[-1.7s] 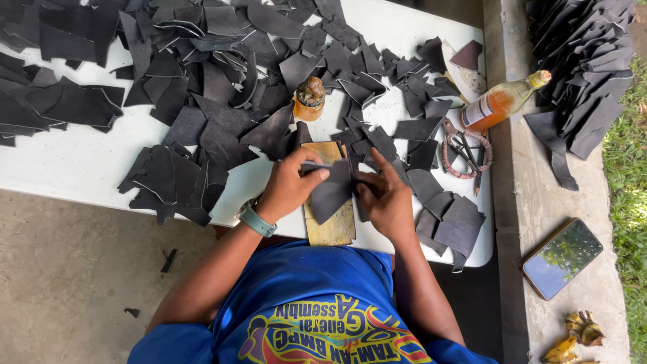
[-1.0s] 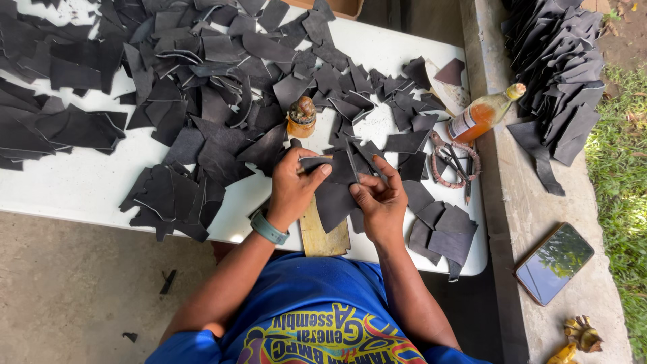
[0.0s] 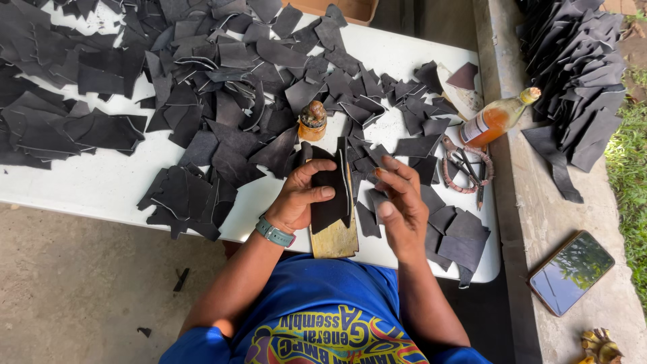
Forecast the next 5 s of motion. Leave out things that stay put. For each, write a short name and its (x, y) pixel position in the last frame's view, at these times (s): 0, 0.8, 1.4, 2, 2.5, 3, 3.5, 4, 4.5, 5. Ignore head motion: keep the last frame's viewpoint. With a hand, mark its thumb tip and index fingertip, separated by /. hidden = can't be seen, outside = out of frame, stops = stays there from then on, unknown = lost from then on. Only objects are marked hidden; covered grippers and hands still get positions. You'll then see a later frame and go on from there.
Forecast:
small stack of black leather pieces: (333, 190) (332, 199) (328, 200) (320, 194) (322, 190) (316, 190) (309, 192) (262, 190) (278, 192) (284, 192)
left hand: (330, 193)/(334, 167) (325, 203)/(336, 175) (323, 203)/(333, 174) (316, 195)/(324, 165) (318, 193)/(322, 163) (314, 196)/(315, 169) (305, 201)/(306, 180) (258, 193)/(252, 173) (276, 199)/(275, 175) (282, 202)/(283, 176)
right hand: (382, 205)/(380, 172) (365, 190)/(368, 155) (350, 218)/(352, 185) (334, 258)/(332, 219) (335, 255)/(340, 215) (347, 287)/(334, 248) (350, 244)/(343, 215) (300, 135)/(308, 87) (310, 220)/(288, 198) (319, 205)/(294, 173)

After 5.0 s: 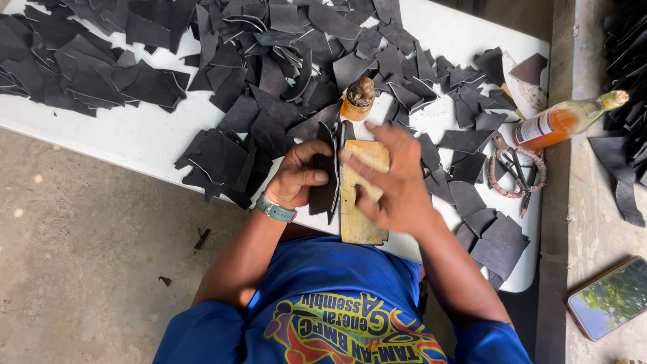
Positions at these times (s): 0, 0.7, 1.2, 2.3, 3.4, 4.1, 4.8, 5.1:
small stack of black leather pieces: (327, 170) (335, 151) (340, 155) (341, 163) (383, 190) (521, 256) (509, 250) (509, 250)
left hand: (323, 180)/(327, 154) (332, 157)/(331, 129) (333, 164)/(333, 140) (335, 169)/(334, 144) (359, 198)/(369, 176) (520, 260)/(530, 242) (397, 250)/(390, 246) (341, 218)/(345, 194)
right hand: (364, 188)/(347, 152) (342, 200)/(360, 191) (370, 230)/(363, 214) (382, 211)/(361, 195) (447, 196)/(449, 157) outside (436, 205)/(477, 162) (353, 187)/(388, 127)

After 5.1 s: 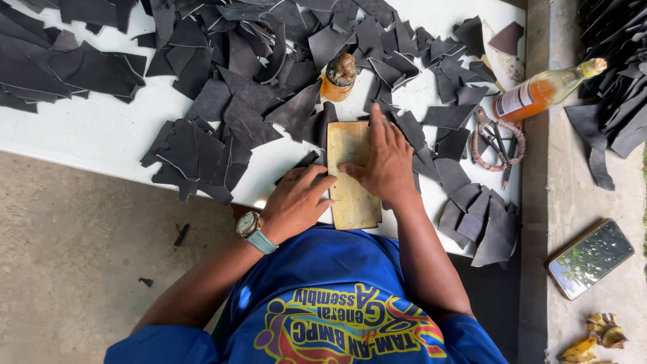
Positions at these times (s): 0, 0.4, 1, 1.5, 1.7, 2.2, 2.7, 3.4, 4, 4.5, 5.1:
yellowish rectangular board: (354, 175) (435, 163) (470, 205) (417, 194) (400, 196) (381, 193) (386, 186) stops
small crusty glue jar: (339, 78) (339, 78) (339, 78) (339, 78) (339, 78) (339, 78) (339, 78) (339, 78) (342, 74) (349, 61) (352, 74)
black textured leather scrap: hidden hidden (335, 128) (343, 114) (333, 114) (301, 92) (317, 90) (305, 81) hidden hidden hidden
small black leather scrap: hidden hidden hidden hidden hidden (322, 130) (374, 130) (460, 87) hidden hidden hidden
left hand: (332, 204)/(334, 178) (330, 196)/(328, 178) (336, 178)/(335, 157) (325, 119)/(327, 115) (316, 122)/(316, 115) (284, 104)/(283, 97) (294, 103)/(287, 91) (282, 93)/(276, 81) (341, 97)/(326, 45) (345, 81)/(338, 38) (355, 89)/(351, 56)
right hand: (342, 169)/(378, 103) (475, 136)/(528, 102) (508, 168)/(546, 138) (443, 147)/(473, 115) (406, 148)/(434, 104) (345, 155)/(362, 98) (376, 130)/(413, 82) (481, 90)/(517, 62) (361, 81)/(395, 23) (336, 73)/(357, 52) (349, 72)/(360, 53)

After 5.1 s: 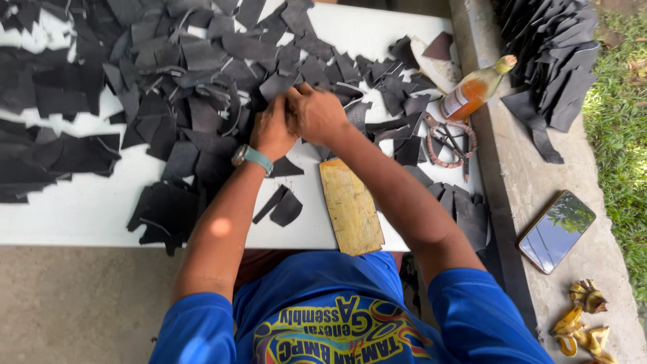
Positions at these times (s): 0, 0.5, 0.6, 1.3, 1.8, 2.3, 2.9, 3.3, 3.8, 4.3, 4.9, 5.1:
yellowish rectangular board: (351, 205) (351, 205) (351, 205) (352, 198) (334, 197) (337, 180) stops
small crusty glue jar: (293, 113) (294, 98) (290, 100) stops
long black leather piece: hidden hidden hidden hidden hidden hidden hidden hidden (437, 216) (378, 208) (338, 190) (327, 193)
notched black leather piece: hidden hidden hidden hidden hidden hidden hidden hidden hidden hidden (406, 191) (352, 191)
left hand: (299, 125)/(287, 98) (291, 113)/(287, 88) (292, 113)/(283, 86) (266, 125)/(268, 104) (289, 238)/(291, 219) (309, 229)/(311, 216) (377, 221)/(378, 208) (447, 213)/(439, 220) (426, 210)/(421, 210) (369, 197)/(367, 190) (325, 186)/(321, 175) (327, 184)/(327, 173)
right hand: (288, 113)/(294, 95) (290, 112)/(310, 66) (295, 96)/(345, 37) (365, 181)/(375, 179) (350, 244)/(356, 195) (362, 236)/(372, 199) (471, 221)/(488, 191) (461, 231)/(478, 205) (487, 224)/(498, 206) (449, 237)/(481, 195) (404, 210)/(426, 173) (356, 207)/(380, 166)

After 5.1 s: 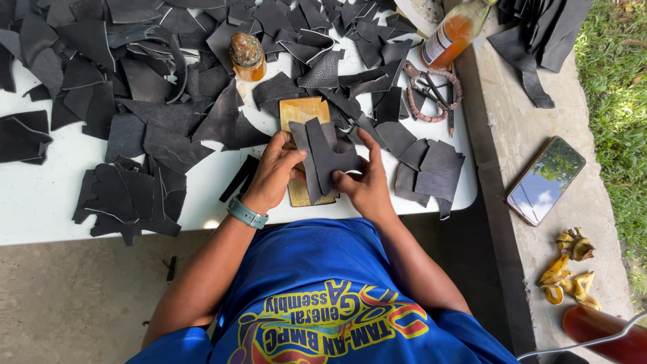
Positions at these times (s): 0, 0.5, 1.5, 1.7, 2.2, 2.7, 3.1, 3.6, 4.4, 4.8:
yellowish rectangular board: (307, 150) (312, 148) (355, 102) (348, 86) (307, 134) (307, 134) (307, 134) (307, 134) (300, 144) (317, 138)
long black leather piece: (305, 162) (263, 155) (290, 170) (289, 160) (292, 182) stops
notched black leather piece: (332, 158) (291, 153) (313, 168) (310, 166) (314, 178) stops
wide black leather piece: hidden hidden hidden hidden (441, 169) (441, 169) (438, 164) (422, 150) (350, 147) (388, 142)
narrow black leather strip: hidden hidden hidden hidden hidden hidden hidden (450, 185) (379, 174) (411, 170)
left hand: (304, 152)/(304, 140) (280, 151)/(274, 130) (301, 164)/(288, 154) (300, 160)/(288, 144) (286, 174)/(279, 173) (412, 177)/(409, 163) (423, 166)/(416, 152) (408, 147)/(416, 138) (330, 119)/(332, 114) (327, 125)/(313, 105)
right hand: (336, 175)/(360, 129) (333, 181)/(363, 125) (402, 78)/(445, 38) (405, 70)/(444, 32) (374, 107)/(380, 80) (443, 194)/(483, 153) (445, 189)/(487, 144) (453, 158)/(461, 127) (368, 164)/(379, 123) (408, 155)/(419, 121)

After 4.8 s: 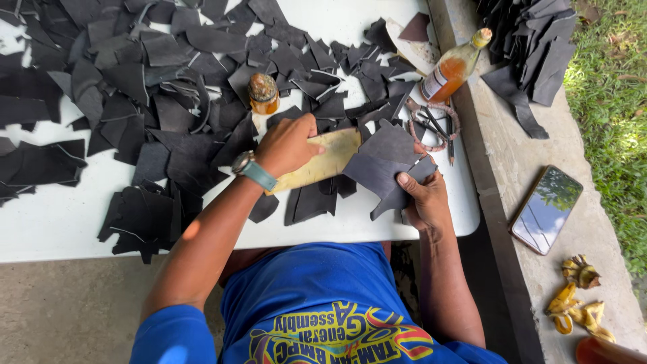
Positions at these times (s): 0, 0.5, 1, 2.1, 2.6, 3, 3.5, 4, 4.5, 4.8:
yellowish rectangular board: (315, 160) (302, 153) (300, 157) (281, 152) (282, 157) (289, 170) (294, 165) (281, 171) (281, 168) (288, 170)
wide black leather piece: (380, 162) (298, 155) (291, 159) (271, 153) (273, 158) (279, 170) (283, 168) (270, 173) (270, 170) (279, 171)
narrow black leather strip: (403, 188) (338, 166) (330, 163) (372, 163) (361, 165) (371, 117) (344, 168) (365, 158) (354, 154) (319, 155)
left hand: (324, 148)/(311, 130) (255, 120)/(289, 122) (238, 120)/(290, 127) (261, 146)/(268, 136) (263, 151)/(271, 140) (270, 164)/(280, 153) (285, 176)/(288, 159) (272, 180)/(273, 159) (273, 178)/(273, 159) (280, 179)/(280, 164)
right hand: (398, 174)/(408, 143) (319, 160)/(336, 126) (310, 162)/(326, 123) (371, 165)/(376, 139) (359, 158)/(357, 134) (343, 111)/(363, 99) (316, 168)/(323, 147) (376, 127)/(344, 131) (348, 164)/(338, 141) (305, 162)/(310, 129)

